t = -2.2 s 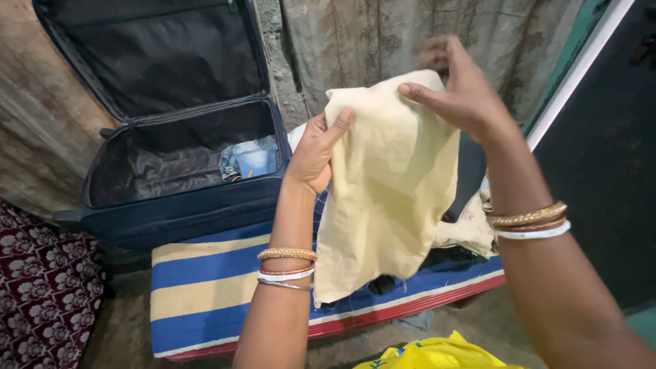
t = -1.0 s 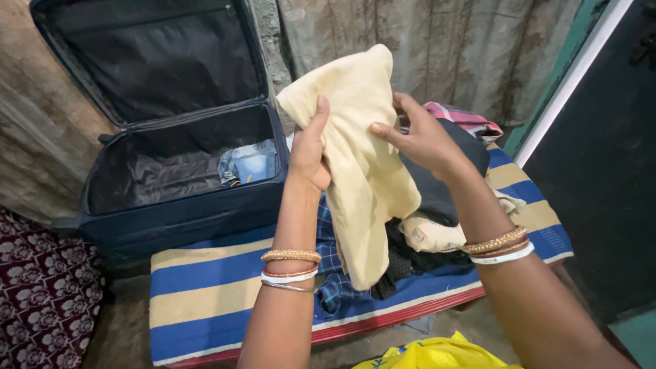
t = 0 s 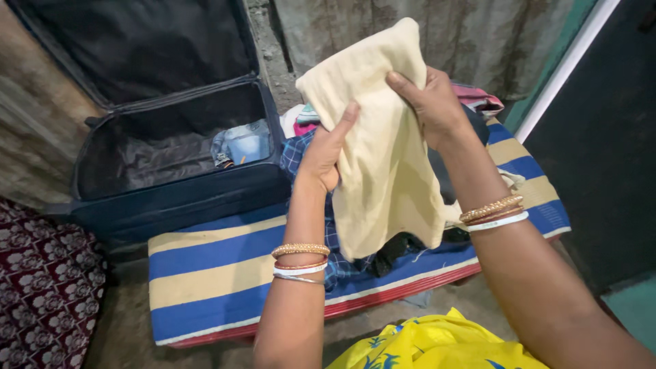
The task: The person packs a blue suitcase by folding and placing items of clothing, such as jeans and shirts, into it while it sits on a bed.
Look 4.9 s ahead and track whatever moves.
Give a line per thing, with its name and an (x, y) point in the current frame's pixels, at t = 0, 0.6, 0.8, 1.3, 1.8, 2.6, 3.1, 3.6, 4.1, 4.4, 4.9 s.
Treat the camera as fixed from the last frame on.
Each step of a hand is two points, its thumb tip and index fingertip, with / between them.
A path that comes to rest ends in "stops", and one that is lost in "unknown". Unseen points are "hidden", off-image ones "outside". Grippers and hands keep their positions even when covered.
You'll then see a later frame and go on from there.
cream garment: (377, 144) (379, 181) (390, 187) (403, 188) (377, 159) (334, 121) (362, 124) (342, 156) (354, 160) (352, 159) (335, 154)
left hand: (350, 107)/(360, 99) (337, 105)/(364, 107) (352, 108)/(370, 112) (377, 149)/(351, 110) (340, 133)/(345, 129) (296, 136)/(316, 124) (338, 154)/(337, 145) (324, 142)/(329, 135) (336, 163)/(343, 150) (336, 154)/(321, 152) (276, 165)/(305, 144)
right hand: (390, 77)/(385, 73) (388, 177)/(355, 105) (389, 164)/(361, 111) (380, 161)/(392, 139) (410, 99)/(415, 91) (382, 114)/(379, 116) (370, 116)/(369, 111) (369, 117)/(354, 117) (389, 119)/(350, 133) (366, 133)/(349, 137) (304, 180)/(311, 145)

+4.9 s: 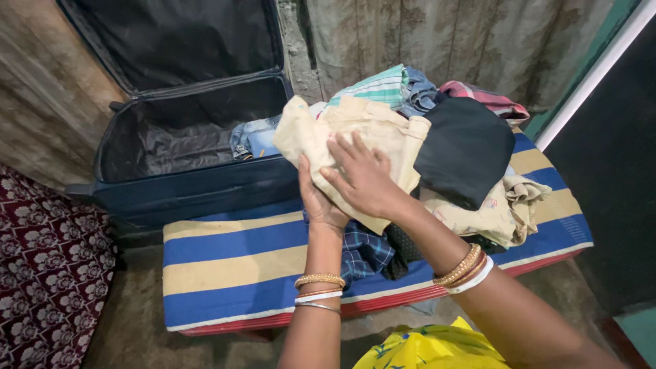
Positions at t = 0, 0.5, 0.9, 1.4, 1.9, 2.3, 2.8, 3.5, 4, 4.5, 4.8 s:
cream garment: (359, 149) (327, 168) (316, 175) (307, 178) (312, 156) (272, 190) (294, 190) (321, 171) (306, 147) (268, 136) (212, 116)
left hand: (299, 157)/(327, 137) (282, 168)/(312, 148) (272, 171)/(302, 153) (260, 173)/(287, 157) (270, 163)/(292, 162) (257, 177)/(277, 158) (260, 180)/(284, 165) (298, 170)/(306, 160) (293, 154)/(294, 148) (254, 134)/(266, 130) (219, 126)/(230, 122)
right hand: (327, 173)/(334, 139) (352, 158)/(373, 121) (341, 167)/(363, 136) (339, 153)/(347, 153) (330, 156)/(333, 143) (279, 182)/(273, 155) (315, 171)/(315, 171) (332, 130)/(321, 142) (325, 106)/(316, 113) (278, 123)/(293, 99) (229, 142)/(234, 110)

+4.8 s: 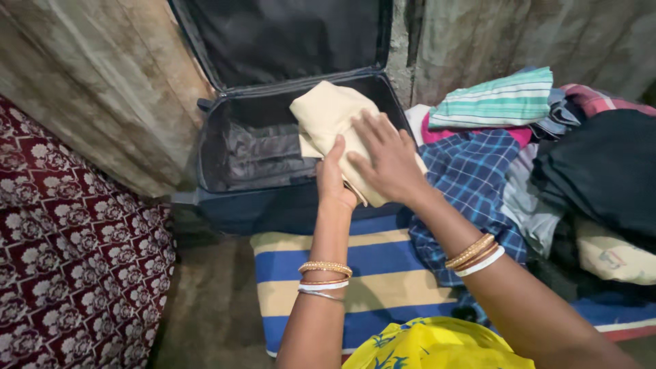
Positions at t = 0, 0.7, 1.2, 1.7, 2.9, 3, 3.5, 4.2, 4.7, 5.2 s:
cream garment: (343, 128) (318, 119) (315, 138) (313, 164) (312, 163) (313, 157) (302, 152) stops
left hand: (339, 137)/(344, 130) (277, 118)/(290, 111) (283, 133)/(284, 134) (293, 176)/(282, 167) (319, 151)/(305, 147) (317, 138)/(303, 136) (335, 130)/(326, 126) (494, 135)/(472, 125) (564, 143)/(541, 133) (528, 142)/(518, 140)
right hand: (355, 157)/(363, 121) (352, 123)/(349, 112) (338, 135)/(336, 130) (335, 156)/(346, 137) (328, 153)/(335, 146) (329, 143)/(336, 139) (365, 122)/(367, 127) (521, 130)/(495, 136) (605, 147)/(577, 153) (554, 220)/(552, 168)

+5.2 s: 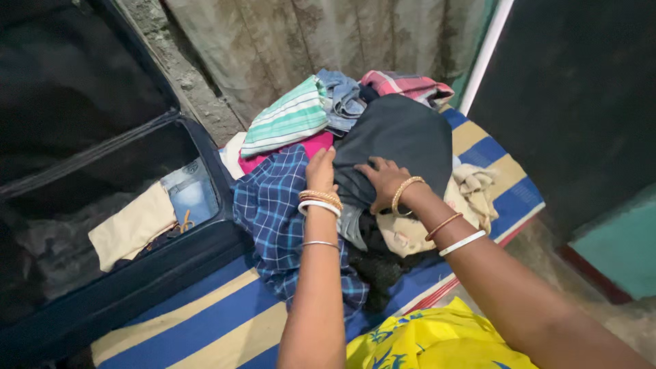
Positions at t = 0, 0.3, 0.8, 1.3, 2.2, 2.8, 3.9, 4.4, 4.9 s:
black trousers: (398, 144) (391, 151) (363, 149) (318, 142) (279, 117) (278, 98) (308, 157) (333, 163) (312, 163)
left hand: (332, 151)/(331, 149) (325, 153)/(323, 147) (344, 125)/(331, 123) (251, 126)/(253, 117) (212, 111)/(218, 96) (224, 83)/(228, 68) (280, 120)/(266, 108) (342, 90)/(322, 78) (404, 130)/(375, 51)
right hand: (374, 213)/(358, 167) (381, 178)/(370, 160) (367, 118)/(347, 111) (344, 108)/(341, 85) (306, 198)/(300, 152) (348, 141)/(343, 121) (375, 111)/(366, 87) (362, 114)/(346, 76) (371, 54)/(368, 42)

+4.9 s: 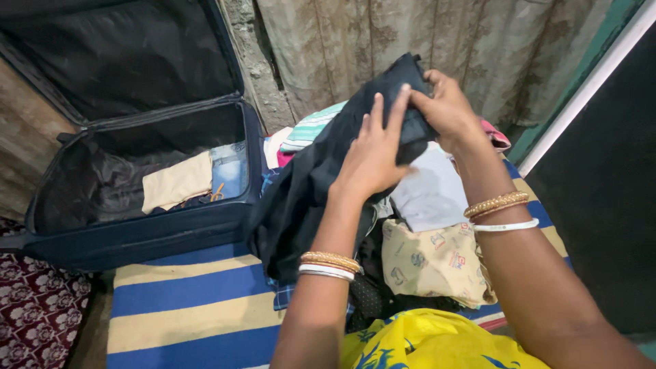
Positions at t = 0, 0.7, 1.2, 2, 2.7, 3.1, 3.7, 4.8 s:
black trousers: (328, 174) (332, 177) (325, 189) (319, 193) (334, 127) (328, 177) (344, 203) (311, 174)
left hand: (412, 173)/(402, 90) (304, 122)/(320, 122) (316, 129)/(314, 128) (325, 134)/(308, 98) (221, 35)/(170, 14) (210, 139)/(192, 136) (345, 148)/(334, 143) (263, 120)/(265, 105)
right hand: (406, 91)/(409, 78) (351, 132)/(352, 125) (331, 116)/(329, 106) (330, 138)/(329, 127) (421, 80)/(429, 61) (377, 144)/(384, 135) (366, 147)/(358, 136) (348, 148)/(339, 131)

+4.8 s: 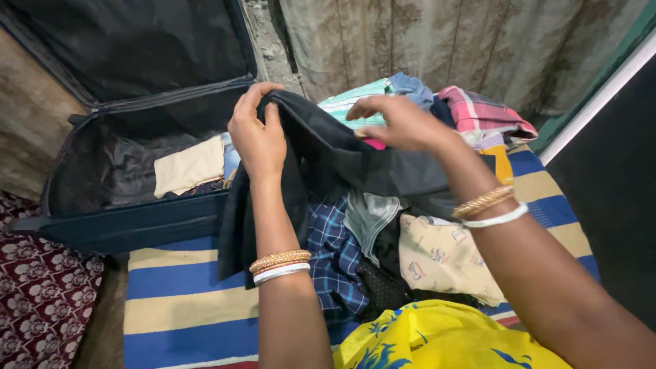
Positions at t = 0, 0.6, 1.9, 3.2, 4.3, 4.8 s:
black trousers: (323, 164) (321, 159) (333, 171) (341, 185) (366, 152) (336, 181)
left hand: (273, 105)/(275, 89) (248, 96)/(248, 81) (354, 145)/(331, 103) (381, 106)/(376, 95) (319, 154)/(317, 140) (362, 128)/(363, 110)
right hand: (362, 136)/(353, 117) (373, 170)/(366, 155) (405, 130)/(398, 115) (407, 96)/(418, 86) (503, 56)/(524, 51) (363, 150)/(360, 110)

